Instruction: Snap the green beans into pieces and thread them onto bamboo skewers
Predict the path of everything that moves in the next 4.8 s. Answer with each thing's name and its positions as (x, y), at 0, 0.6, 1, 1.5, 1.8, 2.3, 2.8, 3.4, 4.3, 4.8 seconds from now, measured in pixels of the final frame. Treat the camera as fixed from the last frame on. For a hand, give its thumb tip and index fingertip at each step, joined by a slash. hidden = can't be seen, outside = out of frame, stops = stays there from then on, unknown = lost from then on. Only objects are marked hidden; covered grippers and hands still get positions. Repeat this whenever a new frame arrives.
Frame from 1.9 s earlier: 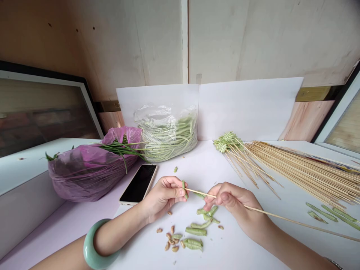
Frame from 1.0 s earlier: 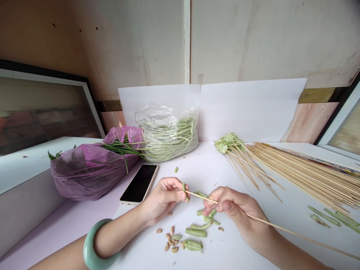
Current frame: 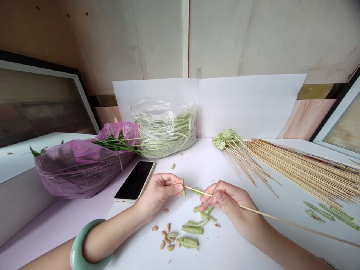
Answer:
bamboo skewer: (271, 217) (273, 217) (274, 217) (272, 217) (272, 217) (271, 216) (276, 191) (256, 160) (249, 161) (248, 162)
slim green bean piece: (183, 187) (183, 189) (184, 191) (184, 192) (184, 192) (184, 193) (198, 174) (206, 190) stops
left hand: (187, 187)/(183, 186) (189, 191)/(183, 190) (189, 192)/(183, 191) (189, 193)/(183, 191) (190, 193)/(182, 191) (190, 194)/(182, 192) (187, 183)/(185, 187) (188, 185)/(185, 193) (189, 187)/(186, 195) unknown
right hand: (216, 190)/(210, 204) (218, 192)/(212, 208) (217, 191)/(207, 205) (216, 192)/(211, 208) (215, 191)/(212, 209) (215, 193)/(210, 210) (221, 184)/(221, 185) (219, 177)/(217, 189) (217, 178)/(216, 190) (215, 179)/(215, 191)

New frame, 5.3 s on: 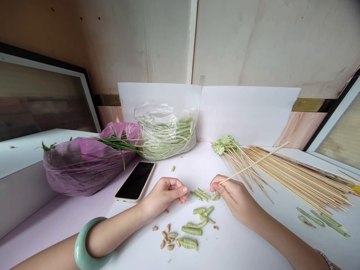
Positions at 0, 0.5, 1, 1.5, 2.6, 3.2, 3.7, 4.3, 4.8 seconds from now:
bamboo skewer: (246, 168) (253, 166) (247, 164) (246, 165) (236, 161) (241, 200) (247, 218) (270, 202) (264, 201)
slim green bean piece: (204, 194) (207, 188) (208, 184) (208, 184) (208, 184) (201, 165) (188, 171) (197, 175) (194, 185)
thick green bean piece: (201, 195) (202, 186) (203, 186) (203, 185) (203, 185) (202, 184) (194, 195) (183, 186) (183, 183)
right hand: (215, 184)/(214, 195) (219, 179)/(218, 190) (219, 176)/(217, 185) (218, 176)/(216, 186) (216, 174)/(215, 185) (209, 181)/(209, 183) (202, 194)/(205, 198) (227, 177)/(214, 188) (222, 181)/(212, 193)

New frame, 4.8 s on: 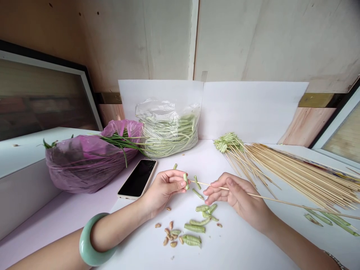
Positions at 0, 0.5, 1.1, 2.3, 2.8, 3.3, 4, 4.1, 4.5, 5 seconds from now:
bamboo skewer: (271, 200) (271, 202) (274, 215) (270, 205) (262, 193) (200, 178) (192, 182) stops
slim green bean piece: (197, 182) (195, 185) (192, 190) (193, 190) (190, 183) (167, 161) (164, 159) (163, 160) (164, 160) (169, 162)
thick green bean piece: (186, 181) (187, 183) (188, 189) (189, 189) (186, 182) (163, 157) (162, 157) (161, 157) (161, 157) (166, 160)
left hand: (188, 182)/(187, 177) (190, 187)/(187, 181) (192, 193)/(190, 187) (195, 193)/(190, 192) (188, 182)/(186, 183) (163, 158)/(165, 161) (163, 157)/(166, 161) (163, 157)/(166, 161) (164, 158)/(166, 164) (169, 161)/(172, 167)
right hand: (226, 179)/(216, 191) (223, 180)/(213, 193) (220, 188)/(208, 202) (214, 183)/(211, 196) (222, 176)/(215, 185) (221, 191)/(219, 192) (212, 197)/(227, 209) (212, 196)/(226, 208) (212, 199)/(225, 211) (212, 198)/(223, 211)

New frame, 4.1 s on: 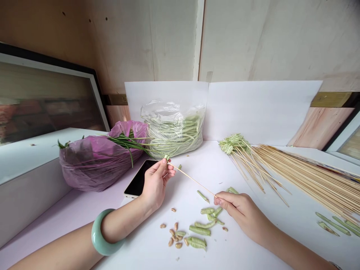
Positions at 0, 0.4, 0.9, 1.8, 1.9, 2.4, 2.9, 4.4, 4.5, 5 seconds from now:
bamboo skewer: (197, 183) (197, 184) (198, 183) (204, 176) (205, 172) (234, 185) (243, 183) (273, 195) (273, 197) (276, 200)
slim green bean piece: (169, 160) (169, 161) (174, 163) (180, 167) (179, 166) (194, 175) (205, 174) (223, 188) stops
thick green bean piece: (166, 158) (167, 158) (171, 161) (178, 167) (176, 166) (190, 174) (201, 172) (219, 186) stops
tapered green bean piece: (203, 197) (203, 197) (203, 197) (203, 197) (203, 197) (203, 197) hidden (191, 182) stops
left hand: (168, 158)/(171, 162) (170, 159)/(171, 165) (174, 162)/(177, 168) (179, 164)/(181, 171) (178, 164)/(181, 170) (192, 183)/(198, 183) (196, 208)/(212, 203) (193, 182)/(193, 182) stops
right hand: (218, 199)/(233, 212) (218, 201)/(231, 214) (218, 200)/(229, 215) (225, 183)/(223, 188) (230, 179)/(228, 180) (241, 173)/(225, 179) (244, 166)/(229, 175) (233, 184)/(233, 192) (234, 185)/(234, 194) (233, 186)/(234, 196)

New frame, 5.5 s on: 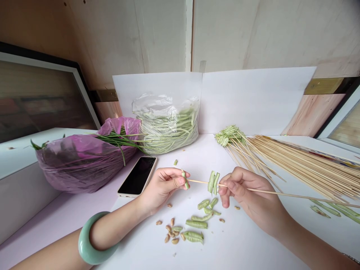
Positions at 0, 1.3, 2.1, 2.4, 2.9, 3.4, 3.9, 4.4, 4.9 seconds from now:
bamboo skewer: (271, 193) (276, 199) (273, 196) (273, 202) (275, 207) (275, 218) (274, 190) (280, 186) (278, 193)
slim green bean piece: (216, 183) (212, 187) (213, 183) (214, 187) (213, 191) (204, 195) (222, 179) (229, 172) (225, 178)
thick green bean piece: (211, 181) (207, 185) (208, 182) (210, 185) (208, 188) (200, 194) (217, 176) (225, 170) (220, 176)
tapered green bean piece: (185, 180) (187, 183) (188, 179) (189, 182) (191, 186) (194, 193) (212, 175) (220, 169) (214, 176)
short green bean piece: (203, 203) (203, 203) (203, 203) (203, 203) (203, 203) (203, 203) (203, 203) (203, 203) (195, 190)
left hand: (188, 180)/(189, 177) (193, 186)/(190, 184) (191, 180)/(189, 178) (191, 183)/(189, 181) (194, 188)/(192, 185) (197, 195)/(194, 190) (198, 190)/(196, 195) (202, 219)/(209, 223) (194, 194)/(192, 194)
right hand: (227, 180)/(228, 191) (221, 188)/(228, 199) (223, 181)/(225, 194) (225, 184)/(228, 200) (224, 188)/(226, 205) (215, 196)/(219, 210) (232, 173)/(235, 188) (241, 168)/(242, 182) (236, 174)/(239, 190)

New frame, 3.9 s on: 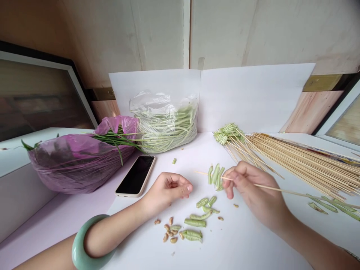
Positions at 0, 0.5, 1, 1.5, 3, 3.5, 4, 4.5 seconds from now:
bamboo skewer: (273, 188) (279, 184) (276, 191) (270, 198) (269, 184) (270, 183) (271, 182) (272, 186)
slim green bean piece: (220, 178) (227, 171) (223, 177) (216, 183) (218, 181) (216, 180) (217, 181) (214, 186)
thick green bean piece: (215, 175) (223, 168) (218, 175) (212, 181) (213, 181) (211, 180) (212, 181) (209, 186)
tapered green bean piece: (210, 174) (218, 168) (212, 175) (207, 182) (207, 180) (206, 179) (207, 180) (205, 186)
short green bean piece: (202, 202) (202, 202) (193, 189) (185, 176) (184, 176) (185, 178) (186, 179) (188, 185)
left hand: (196, 190)/(195, 194) (200, 218)/(207, 222) (192, 193)/(190, 193) (189, 179)/(190, 176) (188, 179)/(186, 179) (190, 181)/(187, 183) (191, 181)/(188, 183) (192, 188)/(190, 189)
right hand: (230, 172)/(233, 187) (239, 167)/(241, 180) (234, 173)/(238, 189) (225, 184)/(230, 197) (227, 180)/(234, 187) (226, 179)/(232, 187) (226, 179)/(234, 187) (222, 185)/(233, 194)

